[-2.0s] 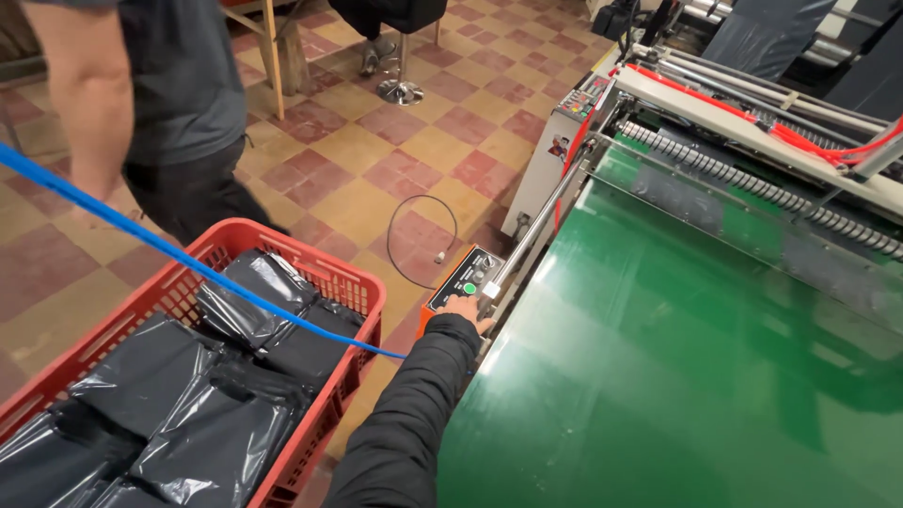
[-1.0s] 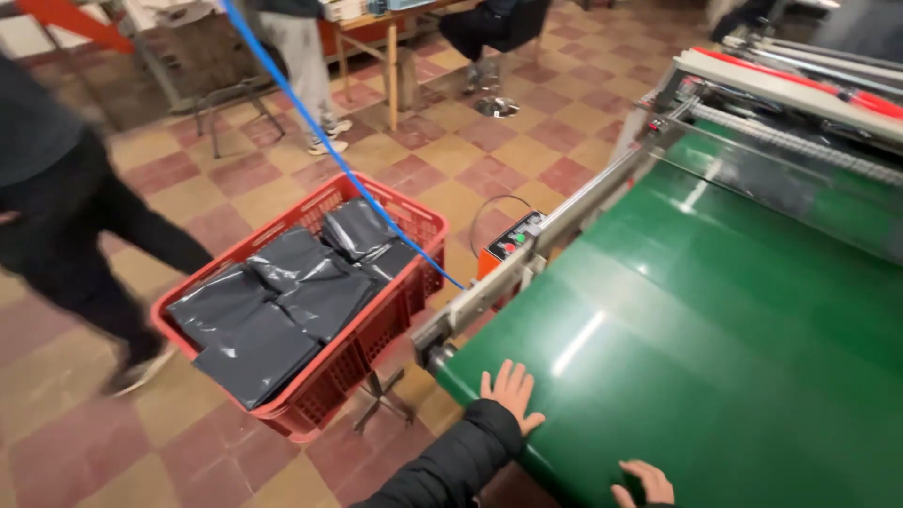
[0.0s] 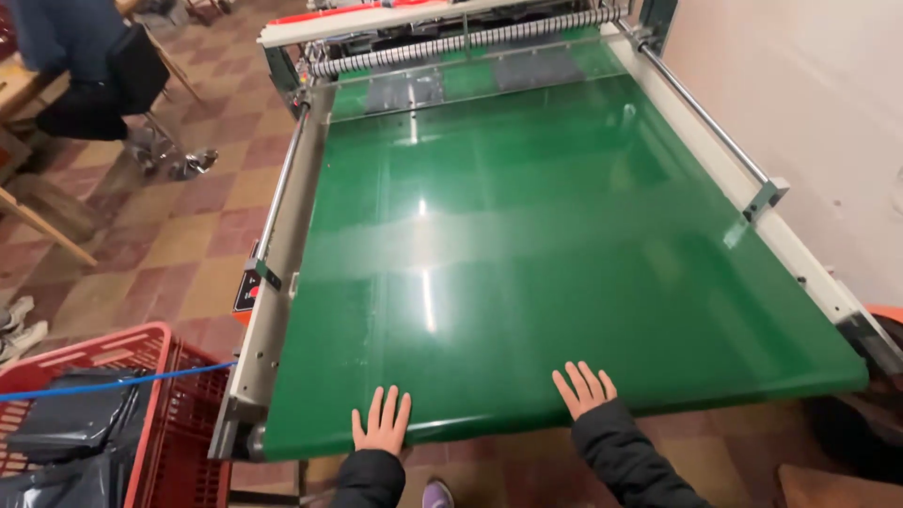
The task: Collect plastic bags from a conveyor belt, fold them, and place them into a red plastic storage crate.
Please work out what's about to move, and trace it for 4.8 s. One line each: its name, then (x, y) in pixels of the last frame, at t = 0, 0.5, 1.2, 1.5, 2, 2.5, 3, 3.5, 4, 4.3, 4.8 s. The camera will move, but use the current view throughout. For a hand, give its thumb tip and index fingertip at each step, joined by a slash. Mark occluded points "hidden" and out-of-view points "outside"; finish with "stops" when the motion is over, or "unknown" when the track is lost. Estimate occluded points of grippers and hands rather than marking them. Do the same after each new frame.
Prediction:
left hand: (403, 441)/(406, 392) (390, 414)/(395, 388) (437, 434)/(399, 379) (437, 428)/(402, 375) (438, 429)/(405, 374) (436, 429)/(404, 376) (451, 418)/(418, 367) (462, 411)/(429, 358) (459, 404)/(431, 351) (458, 404)/(433, 350) (451, 400)/(422, 350)
right hand: (579, 398)/(556, 372) (567, 407)/(554, 376) (551, 438)/(565, 377) (548, 448)/(568, 383) (550, 434)/(570, 376) (543, 444)/(569, 383) (560, 434)/(589, 375) (575, 422)/(600, 365) (574, 421)/(600, 365) (574, 419)/(601, 363) (569, 414)/(592, 358)

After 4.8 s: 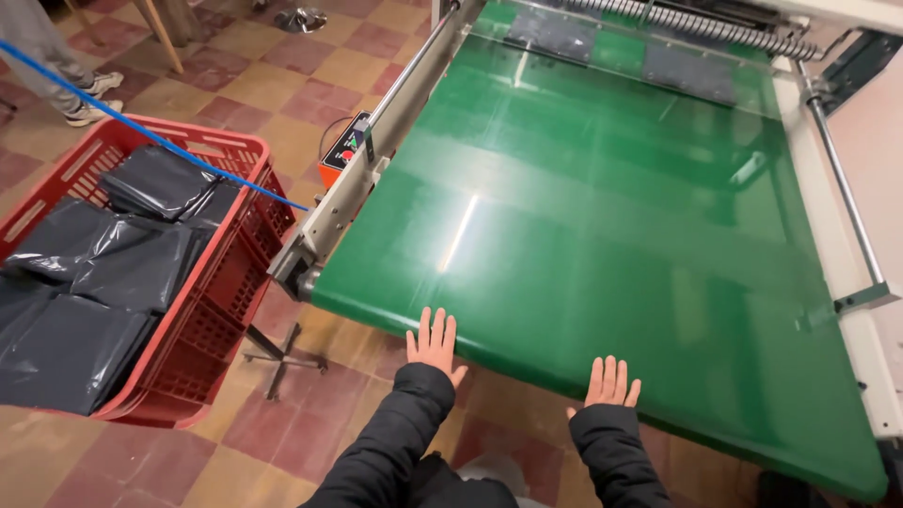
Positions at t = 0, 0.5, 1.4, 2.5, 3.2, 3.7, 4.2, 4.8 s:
glossy black plastic bag stack: (550, 34) (550, 34) (550, 34) (550, 34) (542, 236) (547, 232) (489, 289) (492, 278)
left hand: (463, 369)/(448, 315) (468, 365)/(452, 313) (446, 408)/(444, 386) (475, 321)/(473, 303) (448, 380)/(465, 338) (430, 331)/(432, 326) (432, 235)/(427, 230) (459, 285)/(458, 266)
right hand: (568, 409)/(602, 359) (570, 402)/(603, 354) (536, 410)/(551, 370) (516, 397)/(547, 355) (518, 390)/(513, 357) (555, 404)/(545, 390) (525, 282)/(531, 275) (518, 266)/(518, 260)

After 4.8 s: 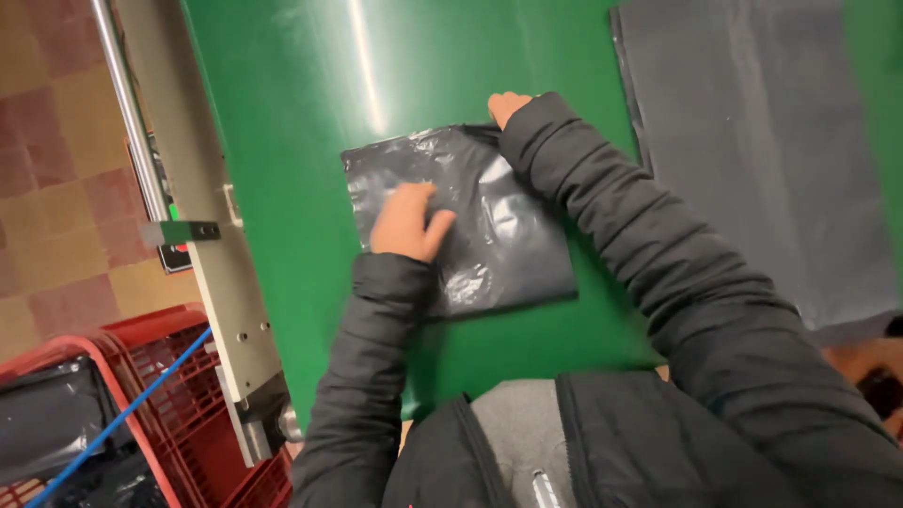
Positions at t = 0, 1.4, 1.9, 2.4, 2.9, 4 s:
glossy black plastic bag stack: (468, 219) (516, 237) (513, 246) (515, 271) (462, 274) (462, 274)
dark gray plastic bag stack: (755, 155) (755, 155) (755, 155) (755, 155) outside (667, 115)
left hand: (441, 207)/(425, 183) (463, 317)/(460, 302) (488, 258)/(475, 267) (633, 327)/(625, 300) (744, 366)/(753, 344) (534, 115)/(520, 120)
right hand: (503, 124)/(499, 114) (516, 316)/(509, 269) (567, 273)/(564, 266) (662, 357)/(645, 359) (812, 322)/(798, 318) (652, 53)/(655, 22)

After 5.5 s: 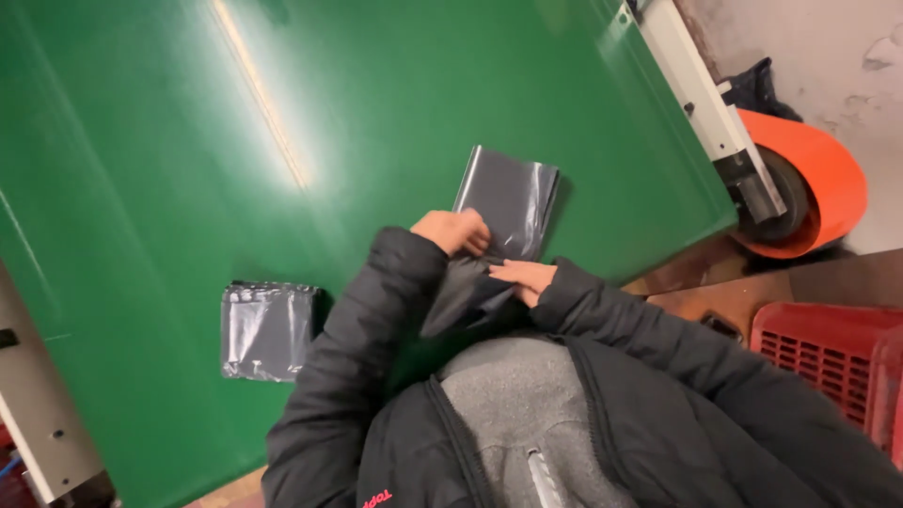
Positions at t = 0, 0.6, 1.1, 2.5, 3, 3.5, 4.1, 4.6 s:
glossy black plastic bag stack: (268, 332) (268, 332) (277, 255) outside outside hidden hidden hidden
dark gray plastic bag stack: (497, 233) (540, 199) (248, 264) outside outside hidden hidden hidden
glossy black plastic bag stack: hidden hidden hidden hidden hidden (35, 324) (89, 384) (125, 450)
left hand: (479, 229)/(483, 240) (506, 193)/(486, 188) (210, 264)/(182, 259) outside outside outside (232, 391)/(190, 357) outside
right hand: (509, 286)/(490, 272) (572, 216)/(571, 218) (291, 258)/(280, 215) outside outside (251, 480)/(227, 461) (257, 428)/(225, 417) (320, 485)/(309, 479)

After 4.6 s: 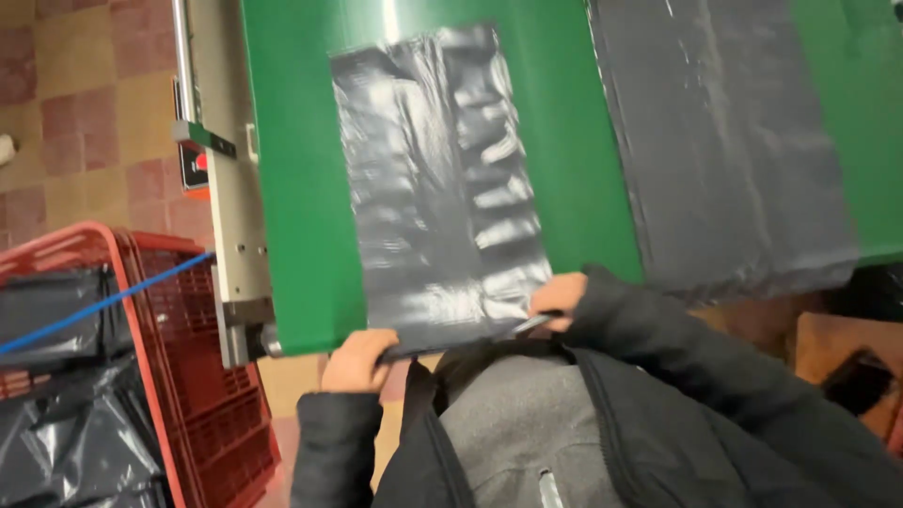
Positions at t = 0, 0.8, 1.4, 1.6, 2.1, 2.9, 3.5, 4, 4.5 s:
glossy black plastic bag stack: (440, 190) (433, 207) (421, 167) (429, 178) (460, 190) (508, 252) (396, 310) stops
dark gray plastic bag stack: (727, 141) (727, 141) (727, 141) (727, 141) (727, 141) (727, 141) (727, 141) (649, 175) (544, 191)
left hand: (383, 353)/(389, 329) (352, 163)/(342, 161) (368, 154)/(406, 151) (311, 165)/(369, 162) (412, 249)/(407, 237) (482, 250)/(467, 260) (668, 323)/(690, 296) (651, 307)/(666, 296) (452, 184)/(448, 185)
right hand: (539, 321)/(530, 313) (454, 136)/(454, 107) (456, 107)/(454, 94) (503, 184)/(496, 173) (485, 226)/(482, 215) (538, 263)/(539, 267) (664, 346)/(664, 353) (766, 257)/(752, 248) (573, 109)/(579, 95)

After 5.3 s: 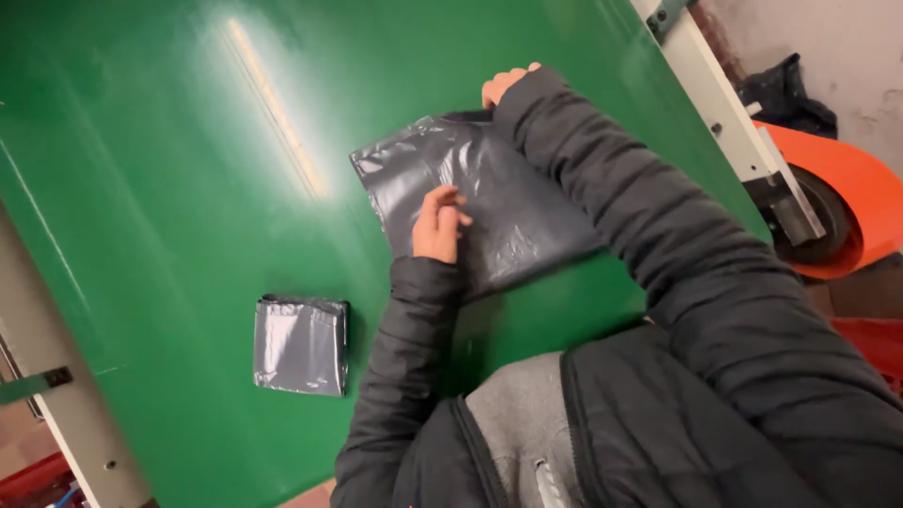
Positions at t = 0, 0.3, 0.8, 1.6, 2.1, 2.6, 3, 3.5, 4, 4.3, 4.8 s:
glossy black plastic bag stack: (302, 344) (302, 344) (302, 344) (302, 344) (302, 344) (280, 256) (268, 275) outside outside outside outside
dark gray plastic bag stack: (473, 205) (507, 216) (555, 223) (550, 223) (445, 252) (262, 263) (252, 282) outside outside outside outside
left hand: (453, 204)/(447, 188) (363, 208)/(423, 192) (484, 279)/(481, 263) (517, 219)/(492, 214) (385, 252)/(370, 236) (243, 229)/(211, 220) (243, 232)/(219, 223) outside outside outside outside
right hand: (502, 110)/(500, 107) (586, 229)/(576, 221) (590, 258)/(583, 244) (570, 235)/(564, 217) (477, 225)/(481, 183) (303, 249)/(303, 200) (294, 269)/(282, 196) (122, 456)/(93, 427) outside outside outside

